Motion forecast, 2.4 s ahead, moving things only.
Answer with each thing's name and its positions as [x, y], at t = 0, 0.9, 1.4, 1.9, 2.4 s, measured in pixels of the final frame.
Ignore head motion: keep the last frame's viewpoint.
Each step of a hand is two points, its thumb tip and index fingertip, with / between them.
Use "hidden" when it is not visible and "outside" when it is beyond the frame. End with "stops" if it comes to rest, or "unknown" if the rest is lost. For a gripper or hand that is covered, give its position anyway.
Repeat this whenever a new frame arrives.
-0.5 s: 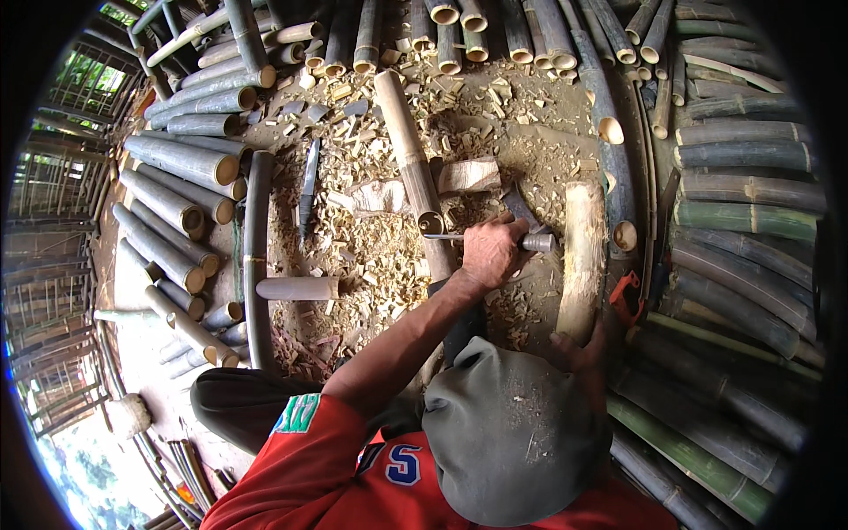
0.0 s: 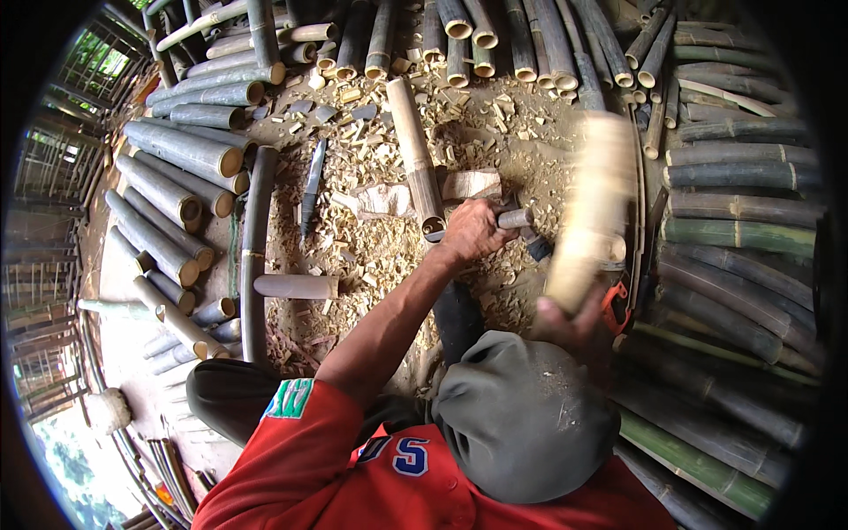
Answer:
thick pale wooden club mallet: [592, 223] [576, 232] [532, 185] [517, 188] [377, 158]
wooden-handled metal chisel: [485, 224] [482, 191] [457, 195] [460, 220] [370, 218]
left hand: [514, 233]/[505, 221] [507, 177]/[518, 184] [481, 209]/[490, 197] [478, 211]/[477, 206] [353, 190]/[369, 196]
right hand: [553, 304]/[590, 267] [549, 303]/[581, 267] [528, 276]/[562, 216] [525, 273]/[555, 198] [430, 236]/[428, 133]

